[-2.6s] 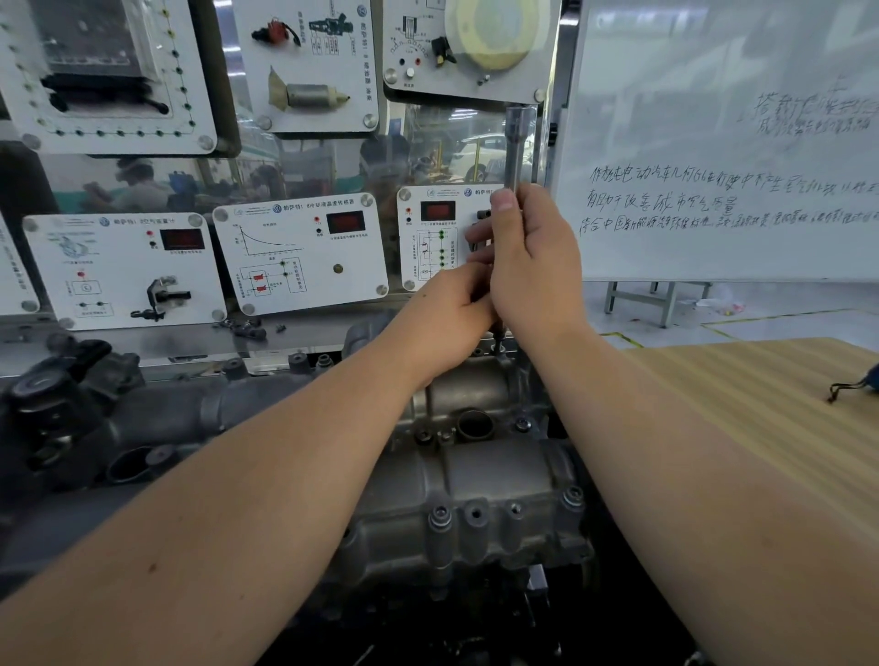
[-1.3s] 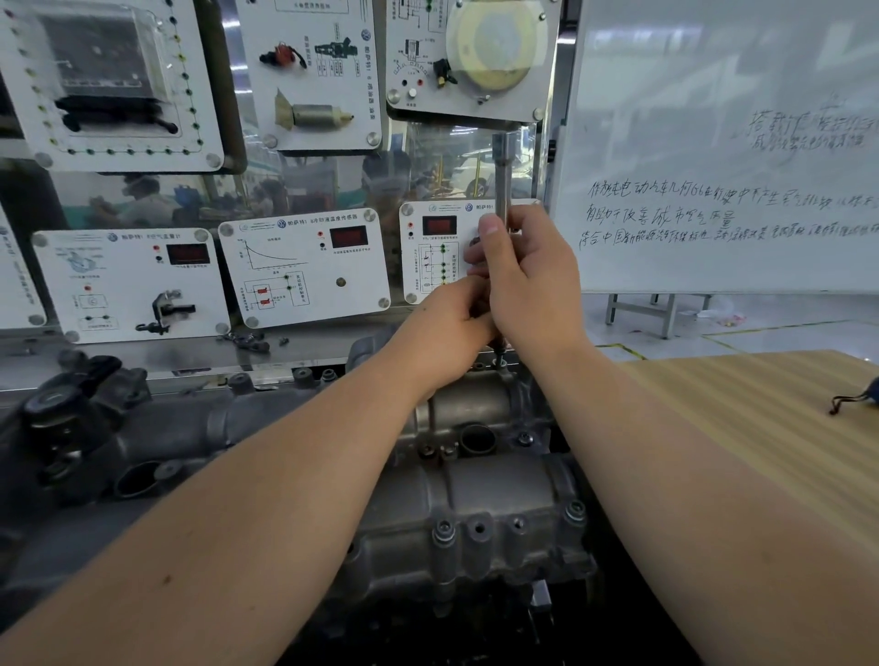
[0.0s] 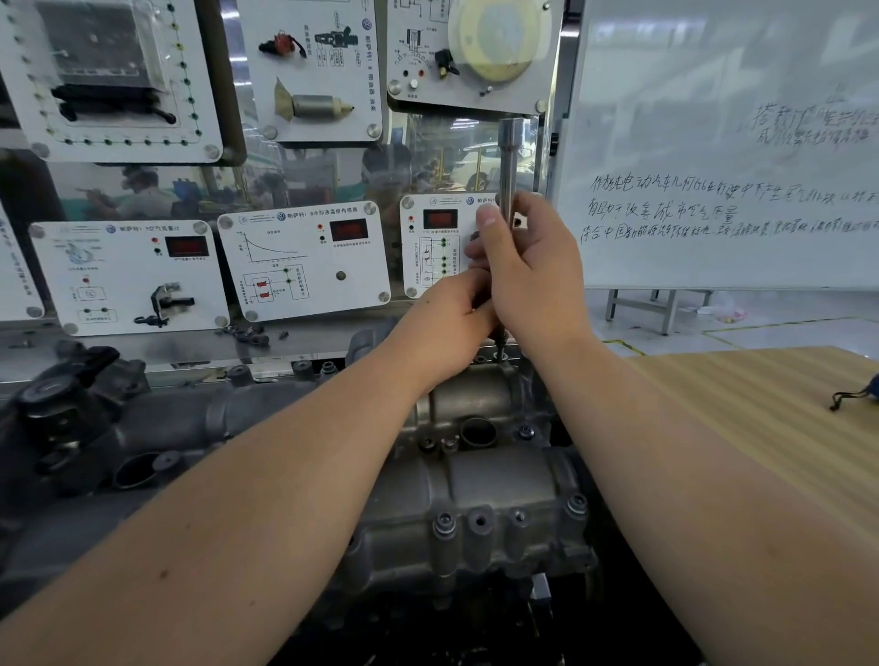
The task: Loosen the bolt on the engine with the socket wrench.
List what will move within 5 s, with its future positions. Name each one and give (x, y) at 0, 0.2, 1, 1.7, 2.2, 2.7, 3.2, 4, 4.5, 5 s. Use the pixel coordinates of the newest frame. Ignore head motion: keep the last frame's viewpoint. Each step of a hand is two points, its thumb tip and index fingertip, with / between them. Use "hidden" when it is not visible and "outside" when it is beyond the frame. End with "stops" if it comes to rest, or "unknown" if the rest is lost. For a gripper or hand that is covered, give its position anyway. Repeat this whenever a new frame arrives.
right hand: (486, 206)/(481, 213) (502, 202)/(484, 223) (499, 201)/(488, 217) (498, 198)/(496, 206) (498, 199)/(497, 204) (495, 203)/(491, 209) (502, 201)/(486, 219) (498, 204)/(491, 209) (502, 204)/(494, 209) (505, 199)/(492, 220)

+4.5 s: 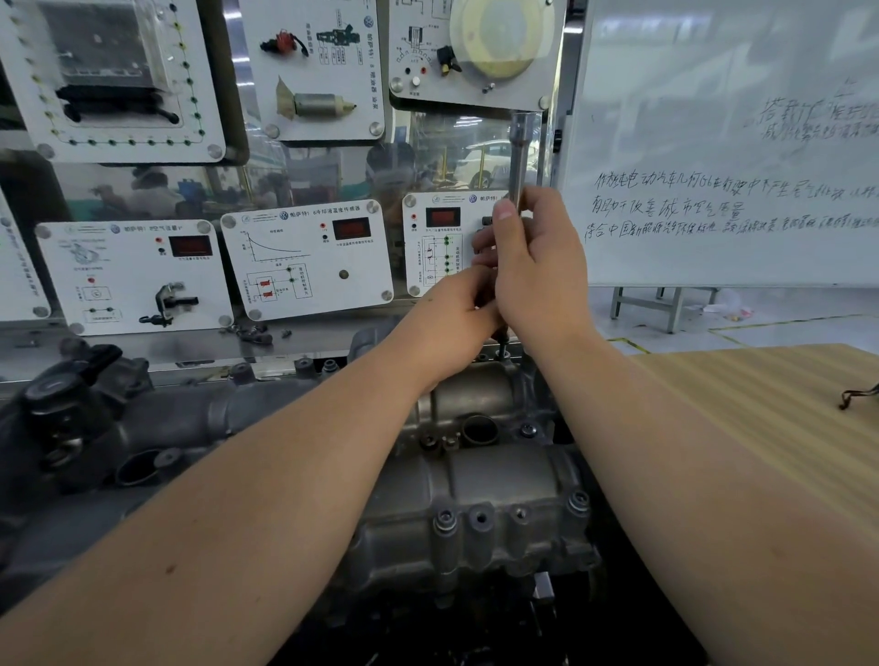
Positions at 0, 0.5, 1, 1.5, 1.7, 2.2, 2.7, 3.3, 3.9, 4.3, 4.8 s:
right hand: (503, 201)/(495, 206) (507, 195)/(494, 217) (510, 194)/(490, 213) (510, 193)/(487, 210) (491, 198)/(492, 201) (494, 201)/(497, 198) (501, 197)/(495, 205) (510, 197)/(510, 187) (505, 193)/(486, 209) stops

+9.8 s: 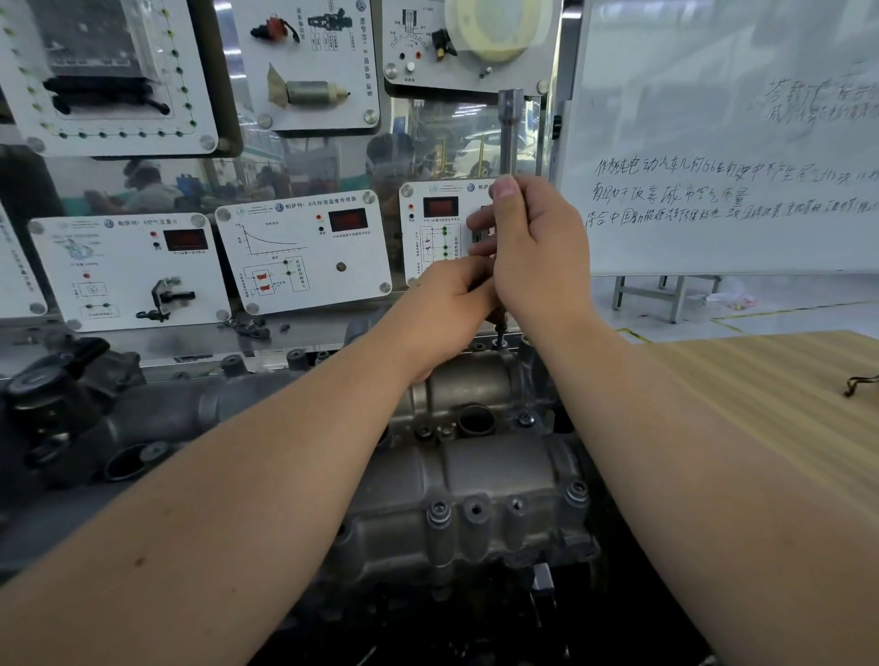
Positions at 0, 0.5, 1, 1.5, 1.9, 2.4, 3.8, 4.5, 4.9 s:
right hand: (506, 175)/(486, 193) (506, 175)/(485, 190) (492, 176)/(486, 187) (494, 180)/(490, 183) (502, 173)/(484, 187) (486, 180)/(486, 183) (495, 177)/(490, 191) (503, 171)/(481, 194) (507, 175)/(483, 195)

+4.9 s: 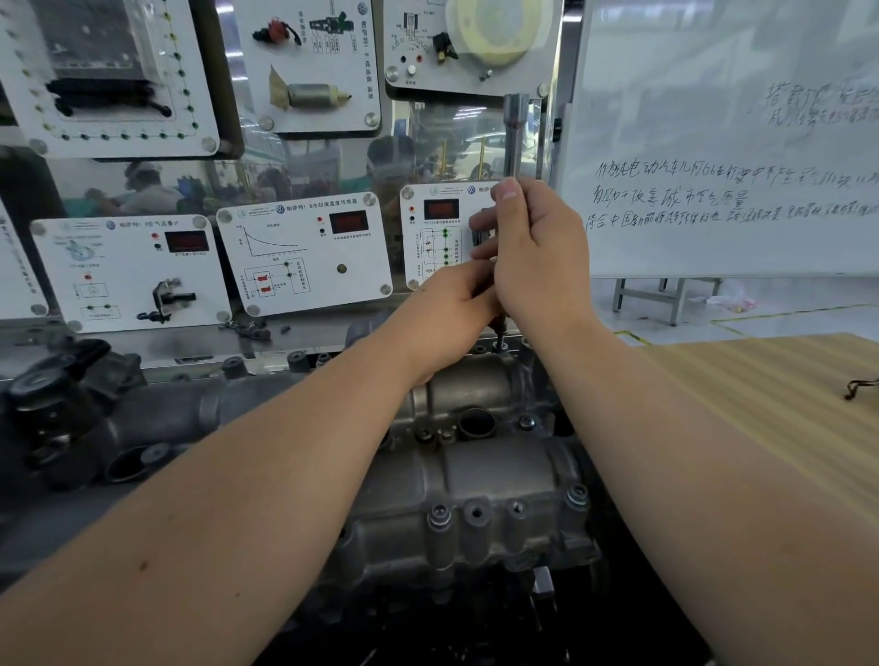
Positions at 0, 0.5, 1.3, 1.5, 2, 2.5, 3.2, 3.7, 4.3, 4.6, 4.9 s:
steel socket wrench extension bar: (508, 213) (509, 212) (509, 213) (504, 212) (507, 212) (508, 212) (510, 211) (508, 211) (507, 211) (508, 211) (523, 204)
left hand: (505, 281)/(519, 297) (507, 282)/(518, 293) (504, 282)/(516, 297) (507, 287)/(516, 295) (498, 280)/(517, 293) (505, 281)/(515, 297) (503, 287)/(512, 298) (501, 289)/(515, 298) (506, 294)/(510, 294) (509, 322)/(514, 312) (496, 340)/(504, 331)
right hand: (508, 179)/(484, 199) (506, 177)/(486, 197) (504, 179)/(488, 199) (501, 179)/(480, 202) (501, 182)/(490, 199) (501, 182)/(484, 204) (503, 179)/(492, 185) (508, 178)/(489, 196) (507, 176)/(495, 185) (511, 176)/(493, 196) (525, 165)/(509, 180)

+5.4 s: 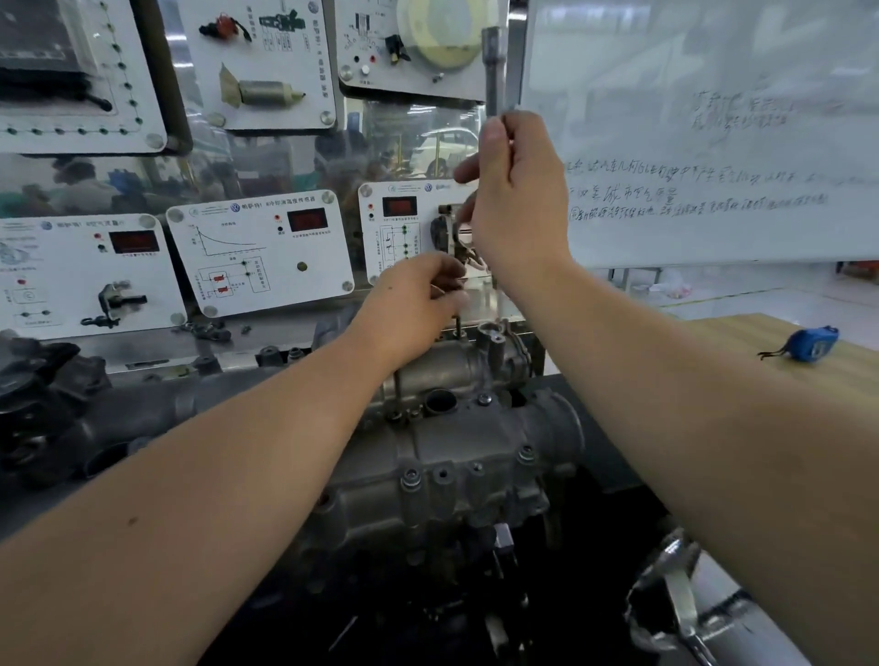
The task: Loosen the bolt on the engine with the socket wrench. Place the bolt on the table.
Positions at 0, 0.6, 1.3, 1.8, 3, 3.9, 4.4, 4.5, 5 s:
steel socket wrench extension bar: (497, 165) outside hidden hidden (663, 365) (388, 228) (368, 235) (372, 236) (377, 238)
long dark bolt: (457, 319) (838, 315) hidden hidden hidden hidden hidden hidden hidden
left hand: (463, 294)/(467, 275) (849, 264)/(820, 274) unknown
right hand: (494, 119)/(477, 140) (874, 208)/(838, 246) unknown

